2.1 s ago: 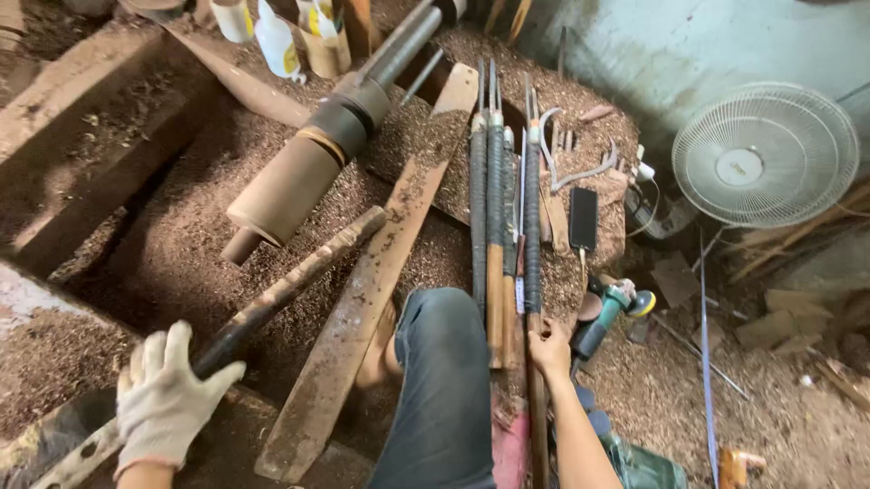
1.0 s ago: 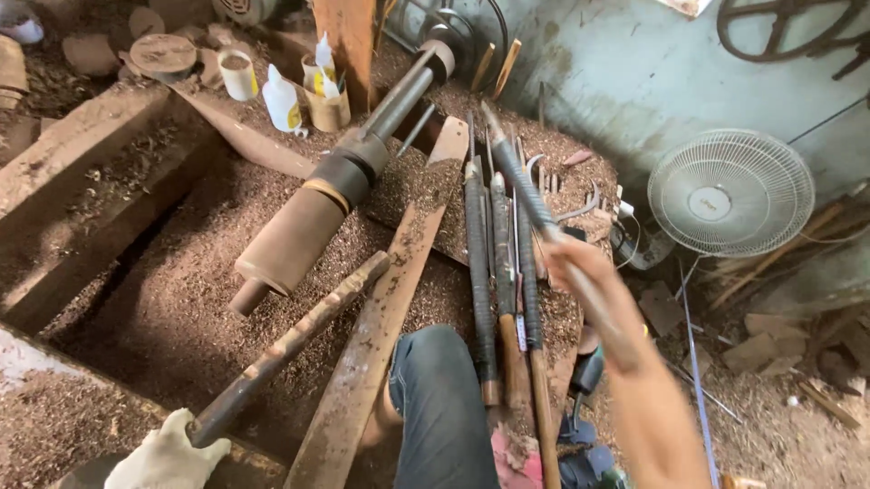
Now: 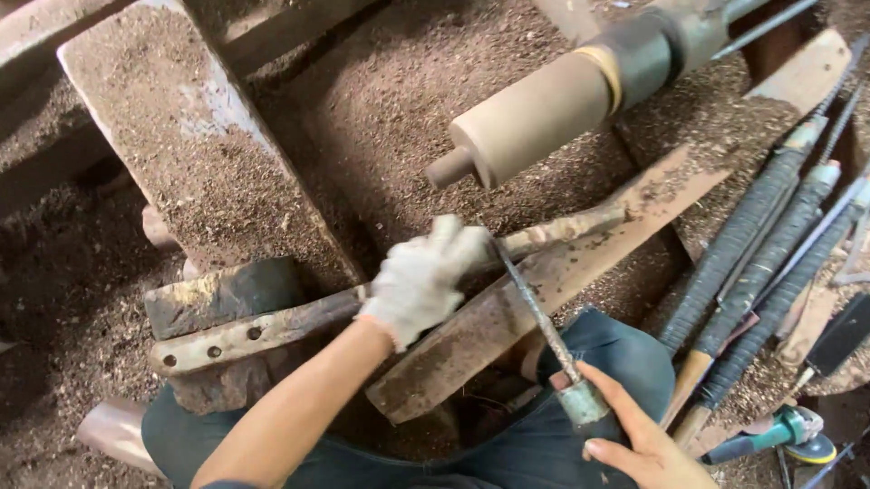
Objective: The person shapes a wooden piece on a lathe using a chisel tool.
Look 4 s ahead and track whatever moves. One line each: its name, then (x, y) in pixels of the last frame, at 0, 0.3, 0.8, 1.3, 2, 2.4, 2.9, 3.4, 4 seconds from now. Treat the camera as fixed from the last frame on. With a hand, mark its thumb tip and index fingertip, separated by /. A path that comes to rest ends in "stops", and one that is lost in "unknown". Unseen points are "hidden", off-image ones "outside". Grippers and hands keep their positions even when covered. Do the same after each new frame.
turning chisel with black wrapped handle: (593, 418) (577, 398) (571, 374) (603, 367) (592, 372) (576, 375) (593, 360) (598, 358) (579, 360)
long tool rest bar with three holes: (381, 292) (389, 270) stops
left hand: (455, 287)/(473, 242) (490, 254)/(514, 228) (498, 250)/(497, 237) stops
right hand: (587, 449)/(576, 370) (573, 433)/(563, 346) (559, 412)/(555, 325) (593, 400)/(581, 322) (582, 412)/(574, 326) (567, 411)/(565, 327) (581, 397)/(566, 314) (587, 396)/(572, 318) (565, 399)/(558, 316)

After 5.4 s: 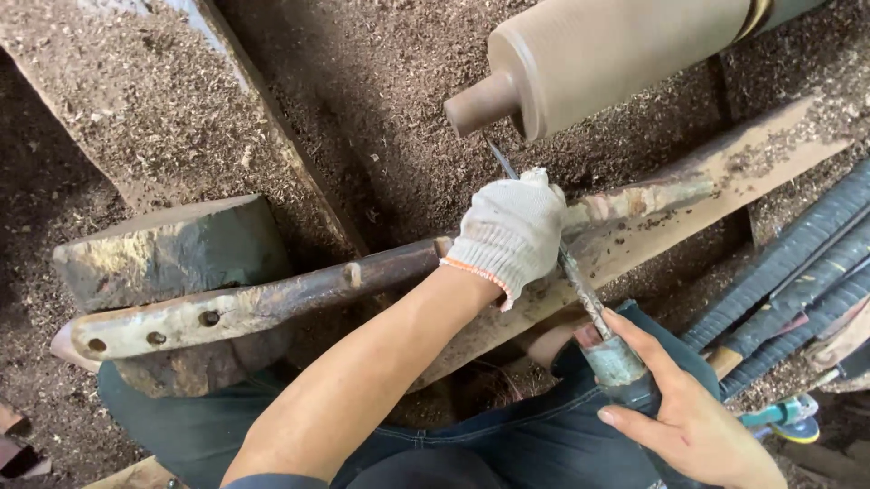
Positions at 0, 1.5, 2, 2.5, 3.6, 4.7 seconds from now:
turning chisel with black wrapped handle: (627, 382) (605, 389) (639, 367) (671, 379) (641, 401) (565, 378)
long tool rest bar with three holes: (394, 266) (394, 266) (394, 266) (394, 266) (410, 237) (393, 244)
left hand: (540, 224)/(543, 211) (548, 219)/(551, 204) (547, 221)/(547, 201) (516, 194)/(535, 128) (411, 253)/(398, 202) (541, 212)/(559, 185)
right hand: (603, 414)/(608, 315) (580, 415)/(594, 324) (617, 396)/(614, 304) (658, 412)/(646, 322) (670, 437)/(649, 353) (544, 449)/(576, 348)

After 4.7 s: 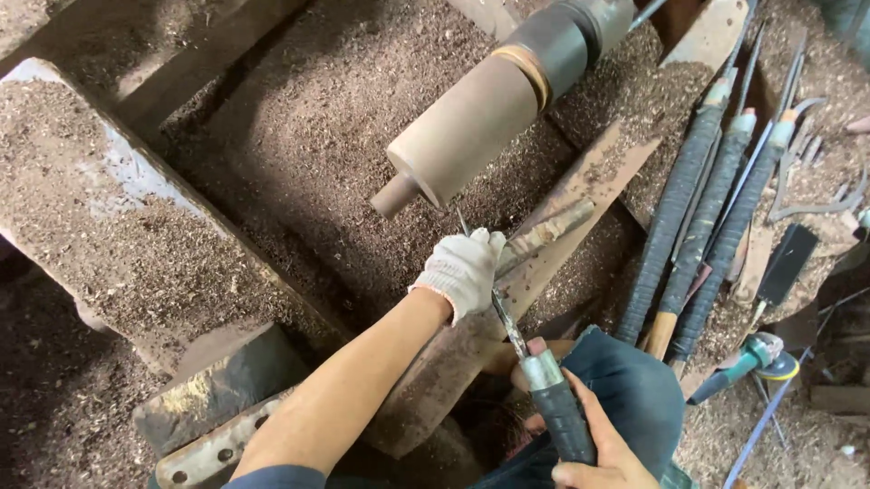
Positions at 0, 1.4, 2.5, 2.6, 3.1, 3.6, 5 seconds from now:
turning chisel with black wrapped handle: (555, 398) (544, 390) (562, 375) (563, 375) (540, 391) (550, 382) (545, 388)
left hand: (485, 274)/(490, 250) (466, 273)/(464, 255) (471, 278)/(460, 260) (472, 288)/(458, 267) (474, 275)/(467, 255) (469, 283)/(460, 266) (474, 280)/(467, 259)
right hand: (557, 463)/(556, 370) (547, 463)/(546, 361) (580, 443)/(564, 346) (580, 439)/(560, 341) (537, 462)/(543, 360) (557, 448)/(550, 349) (545, 457)/(550, 356)

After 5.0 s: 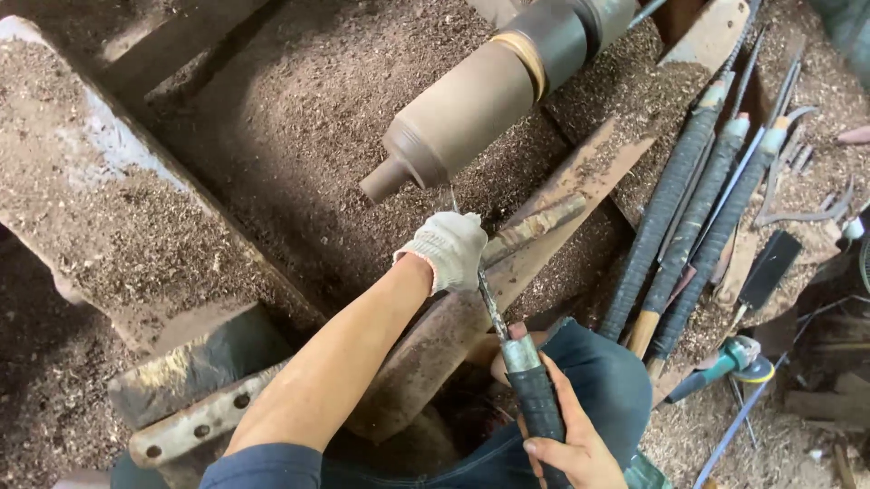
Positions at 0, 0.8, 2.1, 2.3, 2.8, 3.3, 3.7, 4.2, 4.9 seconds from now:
turning chisel with black wrapped handle: (530, 383) (538, 378) (545, 375) (541, 380) (553, 371) (569, 356) (568, 358) (533, 385) (550, 373)
right hand: (526, 450)/(536, 352) (544, 445)/(540, 348) (547, 444)/(548, 351) (543, 445)/(548, 349) (564, 439)/(553, 343) (596, 422)/(571, 329) (593, 422)/(567, 327) (535, 454)/(538, 357) (560, 442)/(552, 347)

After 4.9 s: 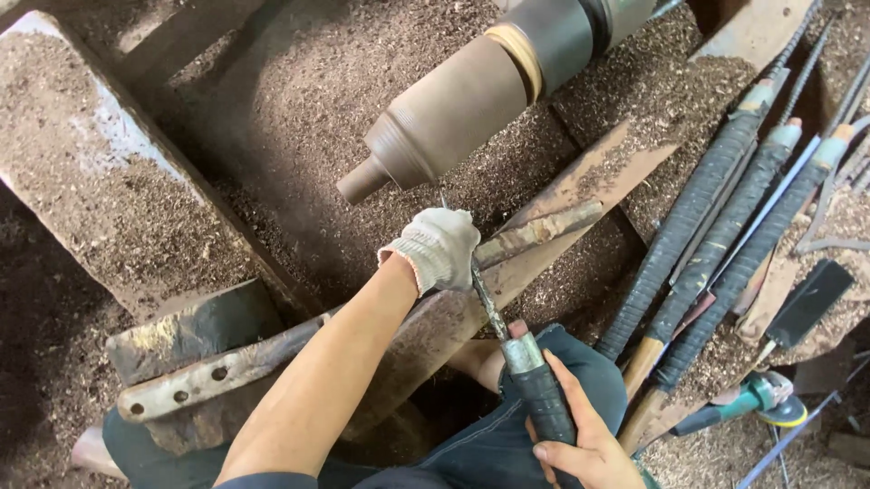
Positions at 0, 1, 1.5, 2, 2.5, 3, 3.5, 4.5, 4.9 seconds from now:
turning chisel with black wrapped handle: (534, 383) (570, 360) (545, 373) (516, 393) (544, 377) (559, 365) (507, 421) (514, 389) (503, 394)
left hand: (453, 279)/(448, 261) (470, 280)/(456, 259) (461, 277)/(453, 256) (458, 279)/(456, 256) (461, 280)/(450, 257) (467, 266)/(470, 226) (455, 264)/(447, 245) (437, 280)/(433, 263) (439, 282)/(434, 261)
right hand: (534, 454)/(541, 357) (588, 425)/(570, 327) (549, 443)/(551, 343) (506, 457)/(529, 361) (552, 446)/(550, 347) (574, 434)/(564, 334) (501, 467)/(530, 392) (517, 458)/(523, 359) (498, 465)/(512, 365)

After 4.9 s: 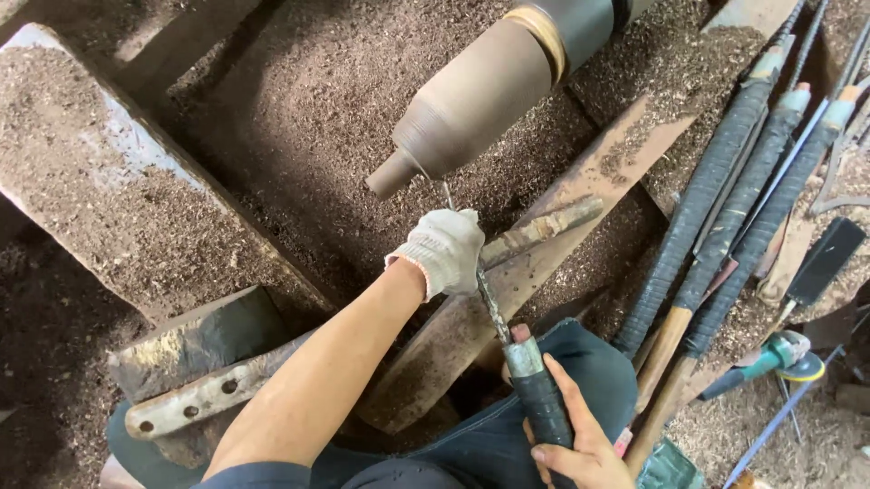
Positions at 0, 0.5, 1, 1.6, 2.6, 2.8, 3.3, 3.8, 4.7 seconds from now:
turning chisel with black wrapped handle: (534, 387) (528, 391) (552, 376) (532, 393) (547, 385) (554, 380) (553, 369) (514, 402) (540, 384)
left hand: (461, 277)/(455, 256) (465, 271)/(460, 254) (467, 272)/(459, 251) (467, 274)/(466, 258) (468, 279)/(461, 256) (466, 275)/(462, 256) (468, 274)/(459, 251) (468, 298)/(473, 260) (472, 292)/(462, 255)
right hand: (535, 460)/(541, 356) (521, 458)/(538, 359) (562, 449)/(558, 346) (524, 459)/(545, 362) (551, 451)/(554, 351) (560, 448)/(559, 349) (562, 438)/(559, 337) (500, 470)/(529, 372) (544, 453)/(549, 356)

